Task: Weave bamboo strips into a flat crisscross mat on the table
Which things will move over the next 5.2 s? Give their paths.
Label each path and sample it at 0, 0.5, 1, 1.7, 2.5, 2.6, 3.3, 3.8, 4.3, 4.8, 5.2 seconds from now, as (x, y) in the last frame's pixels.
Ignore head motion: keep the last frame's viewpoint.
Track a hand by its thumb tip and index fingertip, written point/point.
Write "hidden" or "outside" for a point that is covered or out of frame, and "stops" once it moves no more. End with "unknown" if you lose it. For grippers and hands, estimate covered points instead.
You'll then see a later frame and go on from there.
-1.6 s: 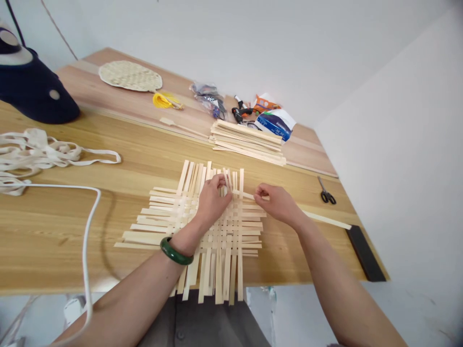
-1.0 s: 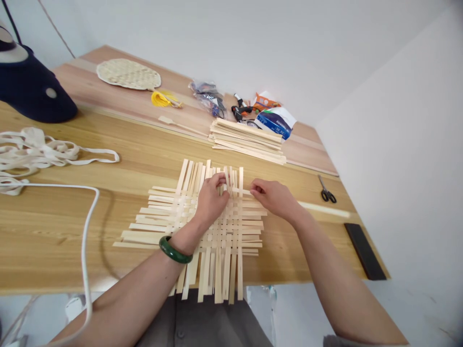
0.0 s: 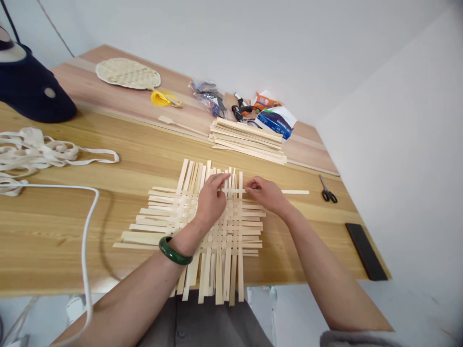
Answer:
long flat bamboo strip: (263, 191) (262, 192) (257, 193) (257, 193) (257, 193) (257, 193) (267, 192) (266, 194) (265, 193) (254, 192) (252, 193)
left hand: (218, 194)/(231, 174) (218, 190)/(230, 176) (211, 185)/(220, 170) (212, 184)/(220, 168) (212, 186)/(217, 168) (212, 186)/(217, 168) (211, 185)/(217, 168) (212, 186)/(218, 169) (212, 186)/(217, 168) (208, 184)/(215, 167) (208, 180)/(212, 167)
right hand: (247, 190)/(246, 190) (249, 190)/(247, 190) (226, 176)/(220, 172) (224, 169)/(222, 171) (232, 169)/(225, 168) (243, 171)/(239, 172) (261, 192)/(260, 194) (258, 193)/(258, 196) (259, 192)/(258, 195) (252, 193)/(250, 195) (248, 193)/(247, 197)

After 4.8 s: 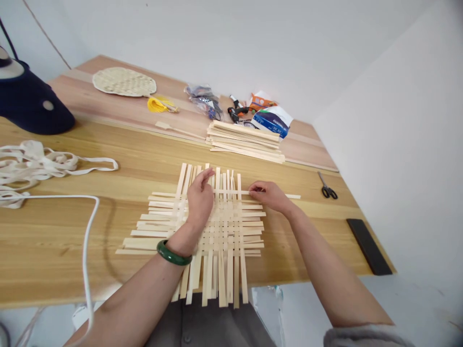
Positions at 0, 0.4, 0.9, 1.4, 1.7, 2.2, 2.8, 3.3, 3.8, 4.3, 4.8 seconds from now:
left hand: (207, 186)/(214, 170) (207, 183)/(211, 170) (208, 182)/(212, 171) (209, 184)/(214, 172) (209, 180)/(213, 172) (201, 175)/(206, 167) (202, 196)/(208, 186) (204, 198)/(214, 191) stops
right hand: (251, 193)/(250, 196) (247, 194)/(247, 198) (265, 186)/(261, 192) (264, 186)/(261, 192) (260, 188)/(259, 196) (257, 188)/(258, 195) stops

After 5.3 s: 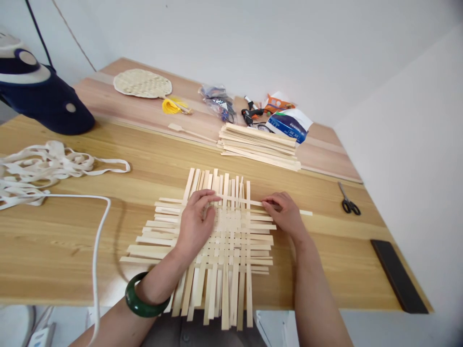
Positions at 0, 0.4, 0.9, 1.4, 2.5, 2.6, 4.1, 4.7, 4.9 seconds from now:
long flat bamboo strip: (263, 204) (299, 213) (322, 229) (311, 232) (314, 228) (315, 228) (296, 222) (284, 211) (284, 212)
left hand: (213, 207)/(223, 201) (211, 209)/(222, 207) (229, 220)/(233, 207) (239, 261)/(243, 225) unknown
right hand: (263, 202)/(262, 204) (286, 209)/(290, 216) (307, 220)/(305, 223) (300, 224)/(295, 226) (300, 222)/(295, 224) (303, 221)/(299, 224) (289, 221)/(286, 221) (268, 208)/(266, 210) (259, 206)/(257, 207)

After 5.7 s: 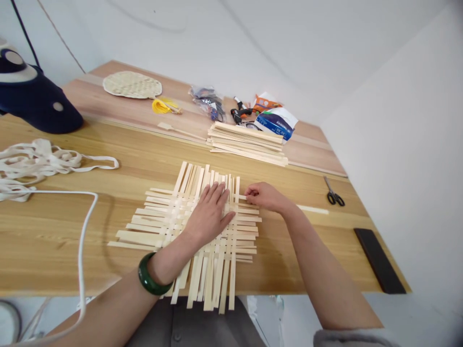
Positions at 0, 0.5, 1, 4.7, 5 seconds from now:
long flat bamboo strip: (276, 202) (285, 209) (276, 204) (246, 197) (249, 200)
left hand: (233, 211)/(229, 191) (234, 210)/(229, 188) (233, 211)/(230, 190) (219, 203)/(220, 182) unknown
right hand: (247, 200)/(245, 201) (239, 196)/(245, 200) (236, 195)/(245, 201) (213, 180)/(221, 190) unknown

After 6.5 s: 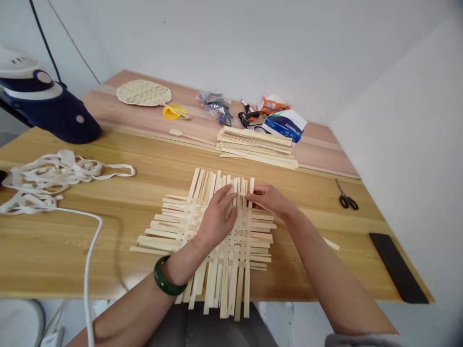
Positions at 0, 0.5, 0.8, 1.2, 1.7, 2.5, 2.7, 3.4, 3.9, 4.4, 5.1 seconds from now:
long flat bamboo strip: (285, 219) (287, 222) (289, 220) (286, 217) (285, 216) (286, 222) (286, 222) (285, 203) (275, 198) (284, 204) (283, 213)
left hand: (234, 207)/(239, 195) (231, 205)/(238, 196) (233, 204)/(240, 194) (234, 204)/(237, 190) (238, 201)/(237, 198) (241, 202)/(238, 204) (240, 201)/(238, 204) (235, 202)/(237, 201) (232, 199)/(234, 200) (230, 202)/(236, 196) (205, 238)/(219, 220)
right hand: (243, 197)/(245, 200) (243, 196)/(244, 198) (243, 195)/(246, 197) (242, 198)/(246, 198) (242, 198)/(245, 199) (243, 202)/(242, 201) (248, 204)/(252, 211) (252, 199)/(256, 208) (250, 201)/(247, 196) (250, 202)/(245, 195) (251, 206)/(249, 207)

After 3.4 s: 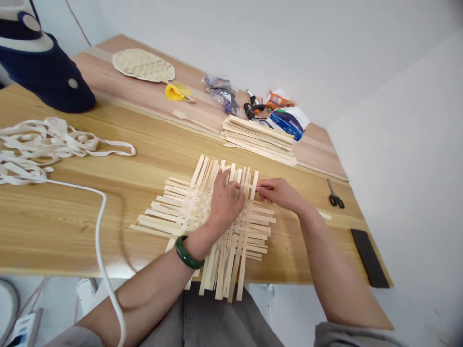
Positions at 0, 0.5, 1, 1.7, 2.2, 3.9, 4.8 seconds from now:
long flat bamboo strip: (281, 198) (272, 192) (280, 198) (277, 206) (279, 204) (273, 204) (274, 204)
left hand: (239, 191)/(241, 191) (236, 189)/(238, 189) (234, 192)/(240, 186) (217, 221)/(234, 205) (69, 223)/(50, 194) (148, 250)/(167, 229) unknown
right hand: (256, 190)/(259, 199) (255, 191)/(251, 186) (253, 193)/(248, 186) (253, 196)/(251, 198) (252, 195)/(251, 196) (262, 194)/(257, 193) unknown

